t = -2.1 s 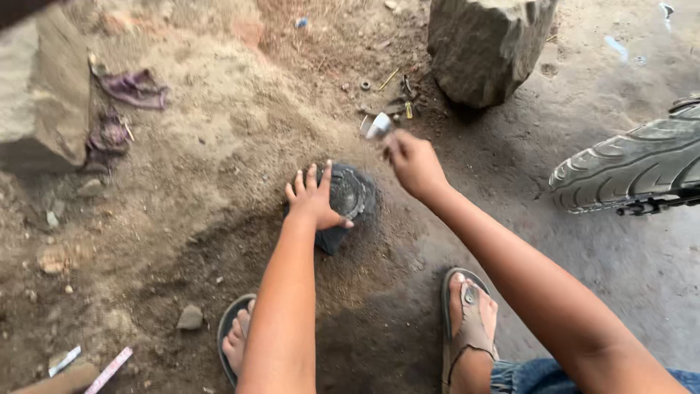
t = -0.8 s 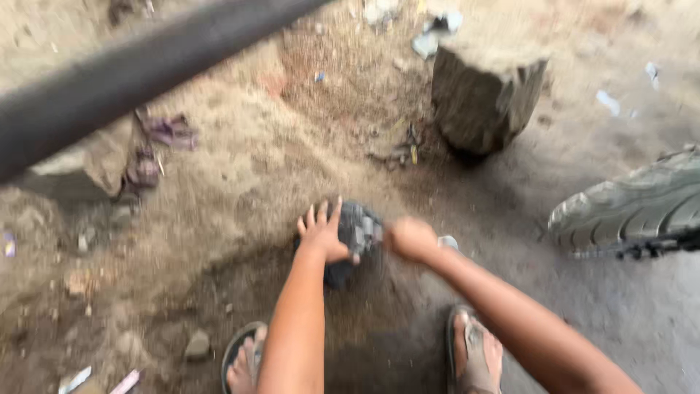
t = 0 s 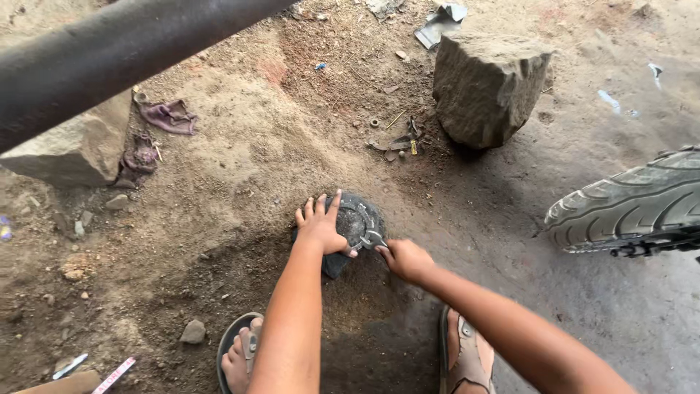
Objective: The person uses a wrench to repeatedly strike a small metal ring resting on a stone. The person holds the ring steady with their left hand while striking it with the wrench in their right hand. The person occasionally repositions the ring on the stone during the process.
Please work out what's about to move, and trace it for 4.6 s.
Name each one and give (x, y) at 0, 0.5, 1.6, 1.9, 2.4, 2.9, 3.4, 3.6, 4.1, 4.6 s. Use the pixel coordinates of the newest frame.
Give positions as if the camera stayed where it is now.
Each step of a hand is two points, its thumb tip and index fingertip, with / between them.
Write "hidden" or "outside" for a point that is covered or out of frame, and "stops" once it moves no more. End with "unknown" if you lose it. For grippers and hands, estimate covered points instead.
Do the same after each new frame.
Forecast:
silver open-ended wrench: (400, 258) (401, 251) (403, 194) (395, 232) (378, 209) (377, 186) (392, 213) (392, 264) (438, 177) (432, 205)
left hand: (353, 256)/(337, 190) (352, 256)/(336, 186) (342, 254)/(327, 190) (343, 256)/(328, 189) (344, 255)/(326, 189) (340, 257)/(329, 189) (342, 257)/(328, 189) (341, 256)/(327, 186) (350, 251)/(311, 191) (325, 218)/(314, 208)
right hand: (377, 249)/(389, 252) (371, 245)/(384, 248) (396, 183)/(395, 198) (372, 232)/(386, 232) (370, 206)/(371, 205) (370, 176)/(372, 181) (384, 208)/(379, 209) (369, 256)/(374, 255) (428, 150)/(421, 162) (423, 201)/(428, 204)

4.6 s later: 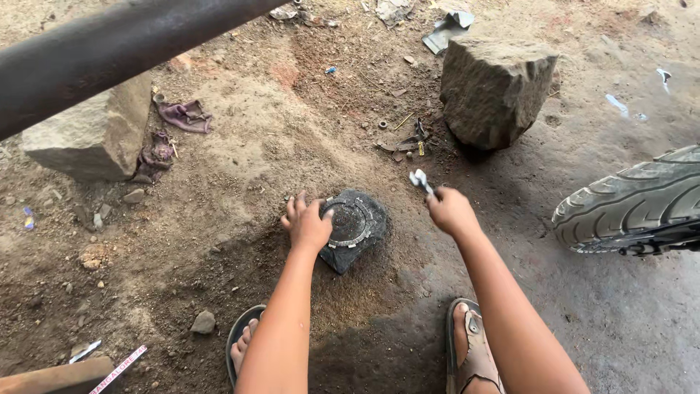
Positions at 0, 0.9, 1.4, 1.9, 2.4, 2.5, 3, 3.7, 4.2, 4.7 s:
silver open-ended wrench: (435, 199) (436, 236) (436, 236) (436, 236) (436, 236) (436, 236) (432, 232) (410, 211) stops
curved metal ring fragment: hidden (376, 196) (381, 191) (412, 185) (443, 211) (457, 208) (439, 210) stops
left hand: (332, 212)/(322, 203) (317, 213)/(310, 214) (321, 212)/(315, 215) (323, 213)/(315, 216) (321, 213)/(314, 216) (320, 214)/(316, 214) (358, 216)/(322, 202) (359, 234)/(323, 199) (364, 233)/(327, 187) (367, 228)/(327, 187)
right hand: (428, 197)/(432, 201) (377, 237)/(373, 228) (398, 189)/(394, 192) (437, 180)/(434, 185) (437, 223)/(453, 214) (431, 239)/(443, 230) (425, 246)/(438, 236) (403, 214)/(402, 218) (401, 212)/(399, 211) (402, 216)/(399, 217)

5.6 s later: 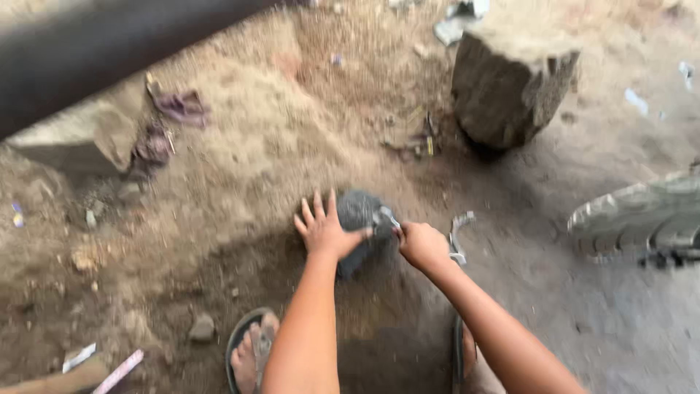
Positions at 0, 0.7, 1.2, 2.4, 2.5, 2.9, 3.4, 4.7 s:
silver open-ended wrench: (419, 238) (414, 242) (411, 236) (415, 237) (409, 212) (404, 209) (422, 193) (418, 219)
left hand: (371, 232)/(329, 189) (369, 232)/(328, 191) (369, 233)/(327, 188) (361, 238)/(336, 194) stops
right hand: (395, 229)/(402, 234) (393, 233)/(403, 237) (395, 237)/(401, 236) (392, 225)/(397, 228) (395, 209)/(398, 212) (391, 198)/(394, 204) (410, 182)/(406, 189) (400, 214)/(405, 225)

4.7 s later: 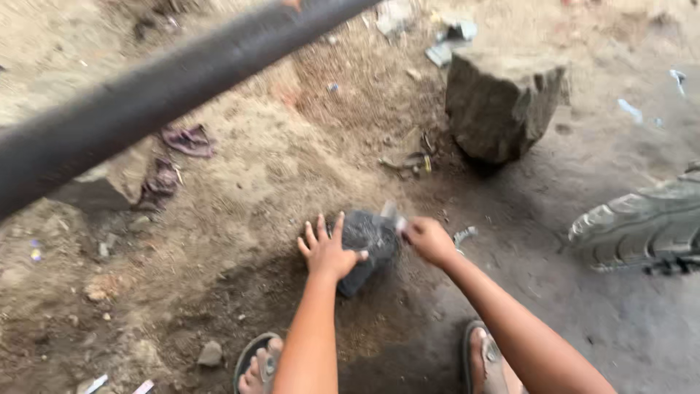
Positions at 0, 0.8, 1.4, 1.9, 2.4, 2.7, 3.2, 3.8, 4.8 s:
silver open-ended wrench: (422, 233) (417, 245) (414, 241) (429, 223) (412, 249) (412, 249) (410, 247) (406, 248) (421, 241)
notched metal ring: (361, 248) (360, 241) (363, 239) (364, 241) (365, 242) (363, 241) (364, 241) (370, 239) (370, 233)
left hand: (367, 256)/(339, 213) (366, 249)/(338, 209) (367, 248)/(340, 207) (370, 249)/(343, 206) (370, 251)/(342, 208) (369, 250)/(342, 207) (375, 245)/(343, 208) (376, 248)/(353, 202) (374, 238)/(352, 204)
right hand: (404, 229)/(409, 240) (392, 238)/(405, 247) (387, 236)/(402, 243) (420, 204)/(419, 217) (392, 234)/(402, 250) (390, 235)/(403, 249) (387, 235)/(400, 247) (385, 237)/(399, 251) (388, 234)/(400, 241)

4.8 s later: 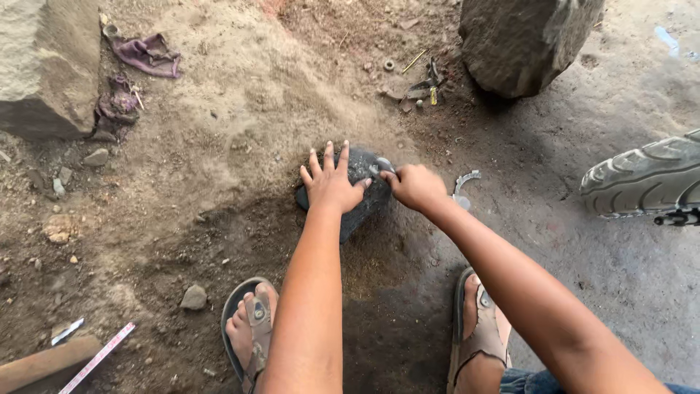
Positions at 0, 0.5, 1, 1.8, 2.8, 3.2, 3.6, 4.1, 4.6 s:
silver open-ended wrench: (420, 185) (418, 175) (421, 180) (409, 195) (417, 160) (437, 144) (417, 187) (417, 184) (410, 188)
left hand: (369, 181)/(344, 141) (367, 181)/(342, 140) (369, 181)/(344, 140) (365, 189)/(343, 143) (365, 187)/(341, 140) (364, 194)/(343, 141) (365, 185)/(339, 139) stops
right hand: (384, 176)/(396, 184) (392, 153)/(396, 163) (396, 160)/(399, 167) (382, 178)/(396, 188) (396, 148)/(402, 151) (427, 126)/(431, 125) (418, 172)/(413, 172) (401, 187)/(409, 186) (395, 188)/(402, 190)

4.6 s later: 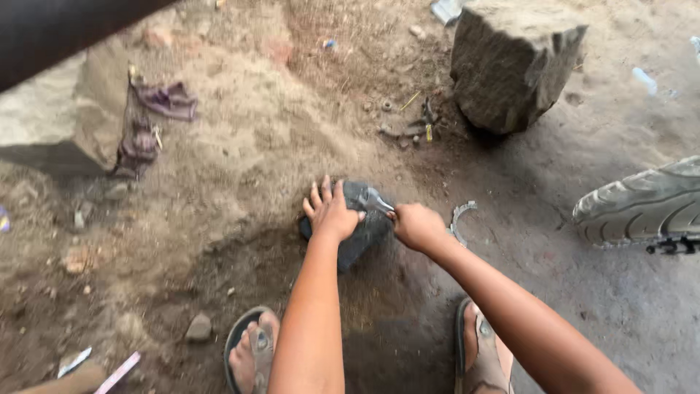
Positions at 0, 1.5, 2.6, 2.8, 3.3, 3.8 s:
silver open-ended wrench: (407, 220) (405, 230) (445, 169) (401, 223) (410, 180) (442, 144)
right hand: (393, 220)/(400, 223) (402, 220)/(408, 225) (439, 177)/(431, 184) (397, 224)/(402, 228) (406, 175)/(406, 173) (437, 153)/(434, 156)

